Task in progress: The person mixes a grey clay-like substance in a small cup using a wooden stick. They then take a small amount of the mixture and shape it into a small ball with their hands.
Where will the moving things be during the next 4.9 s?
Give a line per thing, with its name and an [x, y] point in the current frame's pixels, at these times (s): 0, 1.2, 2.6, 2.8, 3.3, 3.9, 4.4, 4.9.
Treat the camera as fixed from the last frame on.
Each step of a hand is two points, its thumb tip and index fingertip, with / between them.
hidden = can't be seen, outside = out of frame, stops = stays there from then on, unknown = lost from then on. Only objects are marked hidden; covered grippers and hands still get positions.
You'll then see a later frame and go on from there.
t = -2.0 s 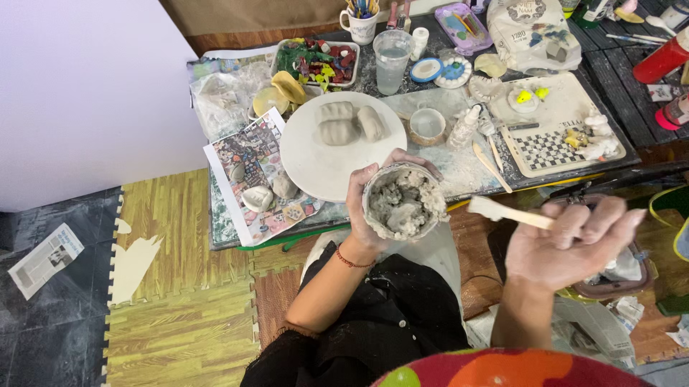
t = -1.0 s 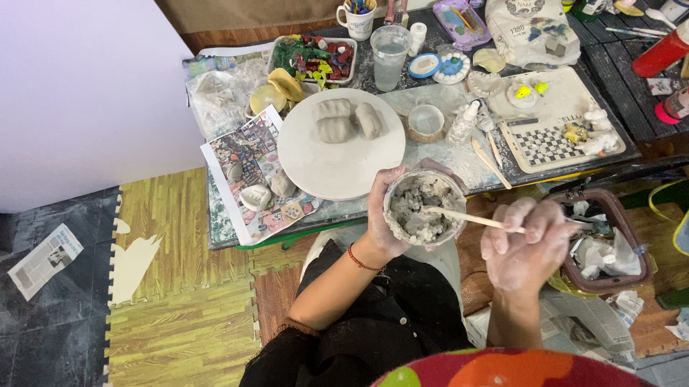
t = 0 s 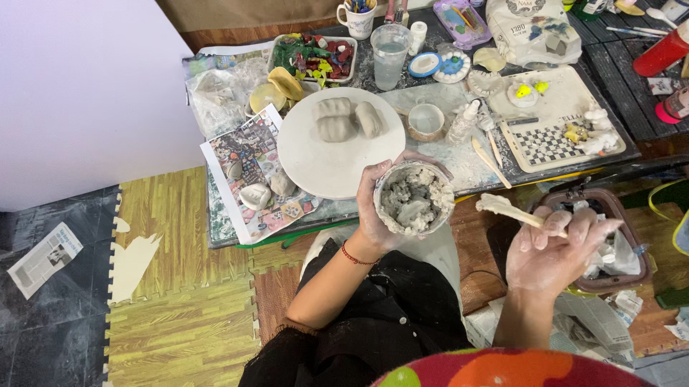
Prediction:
small blue-and-white ceramic cup of grey clay: [413, 199] [405, 191] [421, 191] [428, 197] [433, 199] [438, 200] [433, 199] [432, 211]
wooden mixing stick: [522, 216] [535, 208] [498, 249] [490, 246] [477, 238] [511, 232] [515, 248] [499, 249]
left hand: [381, 163]/[432, 163] [376, 152]/[429, 161] [398, 164]/[430, 155] [406, 174]/[437, 162] [422, 184]/[436, 164] [410, 173]/[444, 164] [419, 191]/[425, 165] [401, 195]/[432, 179]
right hand: [616, 231]/[566, 245] [627, 208]/[576, 230] [593, 313]/[543, 281] [605, 272]/[554, 271] [574, 244]/[532, 255] [623, 257]/[567, 266] [533, 266]/[631, 290] [524, 337]/[503, 310]

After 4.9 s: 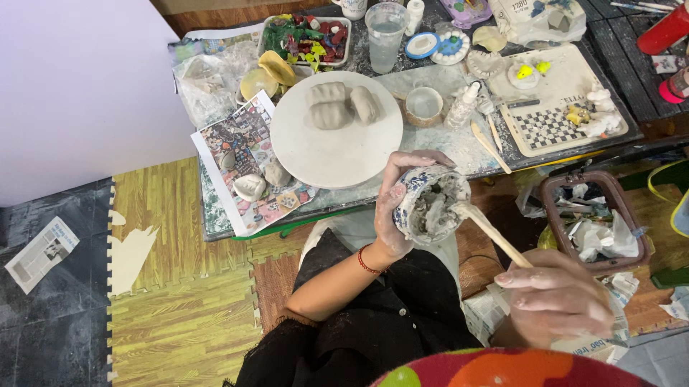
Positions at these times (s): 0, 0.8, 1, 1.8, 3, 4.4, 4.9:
small blue-and-white ceramic cup of grey clay: [431, 203] [428, 202] [427, 202] [426, 203] [444, 195] [389, 172] [388, 168]
wooden mixing stick: [500, 240] [480, 218] [475, 217] [483, 200] [468, 212] [456, 234] [448, 244]
left hand: [398, 188]/[430, 169] [396, 200]/[415, 167] [399, 202]/[417, 168] [397, 190]/[420, 165] [414, 164]/[451, 158] [347, 159]/[378, 136] [356, 171]/[363, 137]
right hand: [524, 330]/[503, 302] [541, 300]/[498, 280] [502, 289]/[488, 280] [508, 213]/[514, 205] [480, 227]/[496, 214] [508, 280]/[487, 260] [457, 260]/[456, 255]

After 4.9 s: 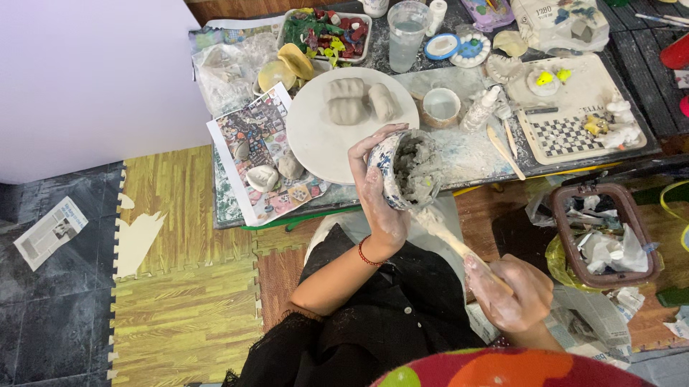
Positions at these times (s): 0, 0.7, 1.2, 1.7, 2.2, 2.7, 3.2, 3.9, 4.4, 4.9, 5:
small blue-and-white ceramic cup of grey clay: [406, 170] [419, 187] [409, 185] [394, 180] [420, 189] [424, 190] [425, 193] [395, 172] [402, 176] [389, 168] [396, 174]
wooden mixing stick: [461, 248] [470, 231] [465, 225] [503, 224] [472, 248] [491, 244] [469, 226] [481, 222] [453, 207] [467, 209] [451, 199]
left hand: [374, 171]/[382, 137] [388, 186]/[405, 154] [375, 187]/[393, 155] [352, 171]/[377, 146] [387, 171]/[411, 152] [395, 171]/[419, 154] [389, 156]/[432, 154] [359, 140]/[400, 129] [373, 142]/[408, 138] [361, 136]/[400, 131] [370, 141]/[415, 137]
right hand: [468, 265]/[469, 260] [501, 240]/[492, 237] [483, 232]/[482, 226] [525, 236]/[529, 229] [499, 257]/[510, 250] [507, 260]/[527, 261] [490, 232]/[490, 231] [496, 233]/[507, 222] [470, 225]/[480, 218] [472, 227]/[484, 224] [466, 224]/[476, 219]

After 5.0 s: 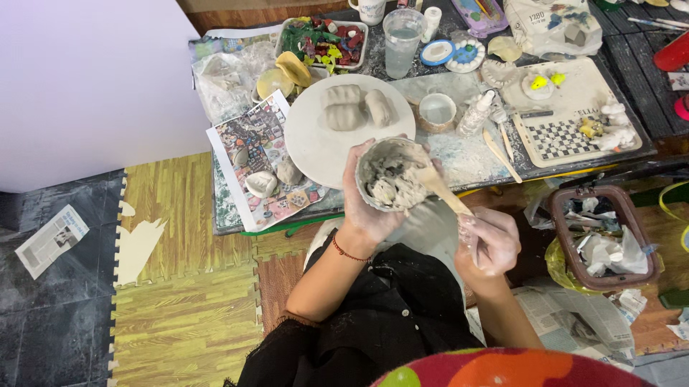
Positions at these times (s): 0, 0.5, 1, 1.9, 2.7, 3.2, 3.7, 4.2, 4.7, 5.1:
small blue-and-white ceramic cup of grey clay: [394, 174] [390, 173] [381, 171] [404, 186] [415, 197] [424, 193] [430, 188] [432, 186] [441, 198] [446, 207]
wooden mixing stick: [449, 199] [441, 196] [471, 216] [485, 227] [481, 229] [479, 217] [482, 215] [474, 198] [490, 207] [520, 229]
left hand: [368, 142]/[412, 137] [362, 139]/[398, 132] [350, 138]/[389, 129] [366, 161]/[400, 147] [399, 186]/[414, 164] [396, 168]/[416, 158] [406, 159]/[423, 152] [407, 152]/[435, 148] [418, 161]/[450, 158] [422, 170]/[453, 169]
right hand: [464, 223]/[474, 219] [466, 217]/[464, 209] [488, 231]/[497, 220] [497, 241]/[513, 228] [478, 236]/[488, 220] [475, 220]/[479, 204] [480, 222]/[492, 208] [499, 221]/[493, 202] [496, 219]/[514, 204] [539, 269]/[540, 248]

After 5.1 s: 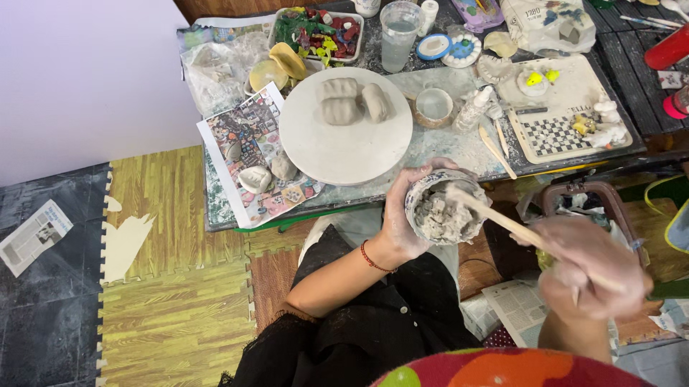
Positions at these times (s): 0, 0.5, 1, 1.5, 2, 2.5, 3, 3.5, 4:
small blue-and-white ceramic cup of grey clay: [446, 207] [447, 211] [461, 218] [453, 218] [444, 204] [448, 206] [452, 206] [446, 199] [452, 211]
wooden mixing stick: [521, 231] [497, 245] [495, 225] [490, 232] [519, 228] [460, 243] [502, 251] [458, 248] [491, 236]
left hand: [422, 170]/[453, 169] [419, 180]/[446, 178] [435, 185]/[459, 179] [425, 184]/[454, 179] [415, 173]/[443, 167] [422, 177]/[447, 170] [425, 174]/[450, 171] [416, 176]/[436, 167] [420, 180]/[446, 176]
right hand: [540, 271]/[542, 250] [522, 259]/[525, 248] [517, 229]/[514, 226] [525, 241]/[522, 233] [536, 250]/[542, 237] [459, 264]/[469, 254] [489, 277]/[491, 277] [460, 261]/[461, 256] [524, 258]/[519, 243]

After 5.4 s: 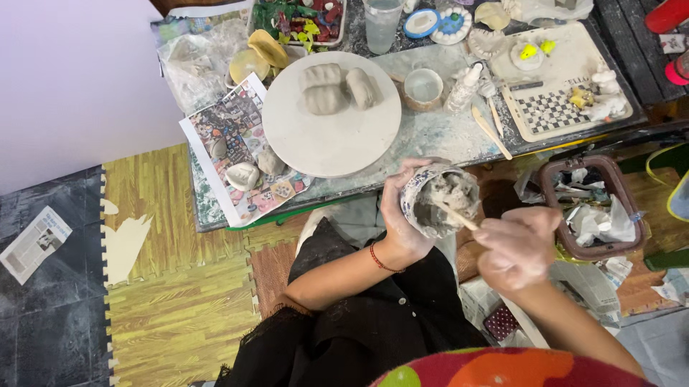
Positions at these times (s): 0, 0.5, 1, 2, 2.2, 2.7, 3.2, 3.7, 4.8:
small blue-and-white ceramic cup of grey clay: [439, 200] [431, 195] [420, 183] [427, 192] [429, 194] [425, 193] [425, 199] [417, 195] [419, 195]
wooden mixing stick: [467, 223] [427, 243] [445, 201] [483, 195] [497, 195] [527, 216] [439, 245] [466, 258] [437, 260]
left hand: [400, 176]/[428, 166] [390, 172]/[421, 162] [383, 163]/[410, 147] [394, 163]/[423, 155] [397, 164]/[428, 155] [390, 163]/[421, 156] [388, 170]/[422, 162] [374, 173]/[406, 159] [380, 172]/[412, 160]
right hand: [487, 248]/[483, 233] [422, 270]/[429, 258] [481, 219]/[475, 211] [525, 185]/[510, 188] [538, 184]/[522, 191] [604, 228]/[591, 218] [445, 287]/[454, 266] [475, 289]/[484, 287] [479, 218]/[475, 211]

